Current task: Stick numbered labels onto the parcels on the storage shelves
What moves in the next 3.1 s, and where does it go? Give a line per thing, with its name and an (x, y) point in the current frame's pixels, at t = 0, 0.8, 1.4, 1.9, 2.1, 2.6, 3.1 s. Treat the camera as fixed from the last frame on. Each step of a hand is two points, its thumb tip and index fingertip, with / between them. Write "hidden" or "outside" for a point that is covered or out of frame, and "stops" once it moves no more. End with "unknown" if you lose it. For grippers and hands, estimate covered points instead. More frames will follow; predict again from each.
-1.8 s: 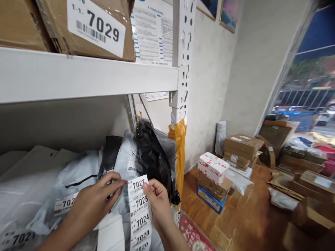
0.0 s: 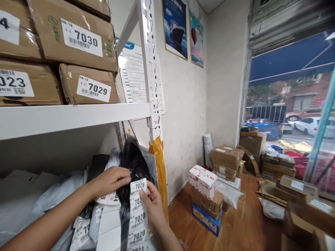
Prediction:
strip of numbered labels: (138, 216) (140, 225) outside outside outside hidden hidden
left hand: (131, 180)/(126, 186) (134, 178)/(130, 179) outside outside unknown
right hand: (141, 192)/(139, 184) (138, 185)/(138, 194) outside unknown

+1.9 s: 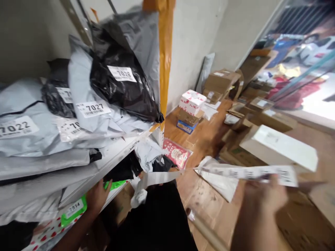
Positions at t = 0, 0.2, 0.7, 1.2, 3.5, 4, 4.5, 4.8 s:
strip of numbered labels: (183, 197) (192, 207) (217, 235) (194, 247) (151, 177) (159, 166) (161, 172) (170, 162)
light grey plastic mailer bag: (148, 152) (148, 152) (148, 152) (148, 152) hidden (159, 137) (154, 148) (150, 150)

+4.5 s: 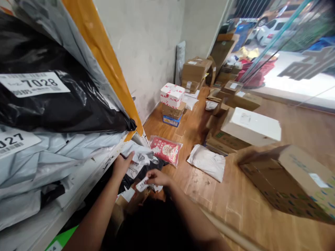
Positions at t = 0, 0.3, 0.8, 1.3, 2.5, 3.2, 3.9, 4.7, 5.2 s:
strip of numbered labels: (145, 184) (153, 171) (136, 172) (134, 173) (136, 182) (153, 202) outside hidden hidden
left hand: (128, 154)/(125, 149) (124, 167)/(125, 157) (126, 160)/(128, 163) (126, 163)/(127, 164) (132, 162)/(131, 154) (152, 198)/(145, 193) outside unknown
right hand: (144, 184)/(147, 182) (150, 158)/(146, 161) (132, 160)/(135, 166) (132, 161)/(138, 168) (136, 176)/(139, 183) (155, 198)/(155, 205) outside unknown

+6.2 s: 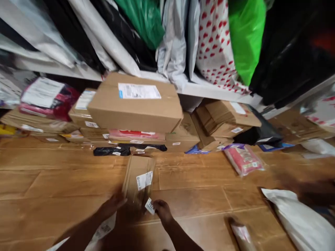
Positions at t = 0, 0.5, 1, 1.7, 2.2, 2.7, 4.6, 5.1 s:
strip of numbered labels: (102, 230) (120, 218) (131, 221) (130, 223) (129, 224) (130, 225) (143, 186) (110, 172)
flat taped brown cardboard box: (139, 183) (142, 185) (150, 182) (149, 182) (149, 181) (148, 182) (176, 130) (168, 146)
large brown box with blue-edged shipping label: (136, 103) (136, 103) (136, 103) (136, 103) (136, 103) (136, 103) (136, 103) (143, 112)
left hand: (129, 198)/(125, 200) (135, 190)/(136, 192) (144, 189)/(151, 198) (144, 189)/(152, 199) (143, 187)/(150, 197) (144, 186)/(151, 199) (147, 164)/(143, 156) (110, 131)/(98, 115)
right hand: (152, 200)/(153, 204) (160, 192)/(159, 194) (174, 202)/(175, 204) (163, 207)/(160, 210) (160, 201)/(158, 204) (152, 203)/(163, 186) (182, 125)/(183, 125) (179, 115)/(170, 117)

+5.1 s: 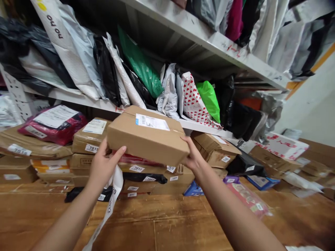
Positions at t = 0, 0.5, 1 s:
strip of numbered labels: (113, 195) (127, 208) outside
large brown box with blue-edged shipping label: (148, 136) (205, 188) (178, 148)
left hand: (125, 145)/(115, 132) (167, 216)/(170, 188) (154, 211)/(157, 200)
right hand: (181, 136)/(173, 139) (228, 208)/(222, 205) (180, 150)/(183, 158)

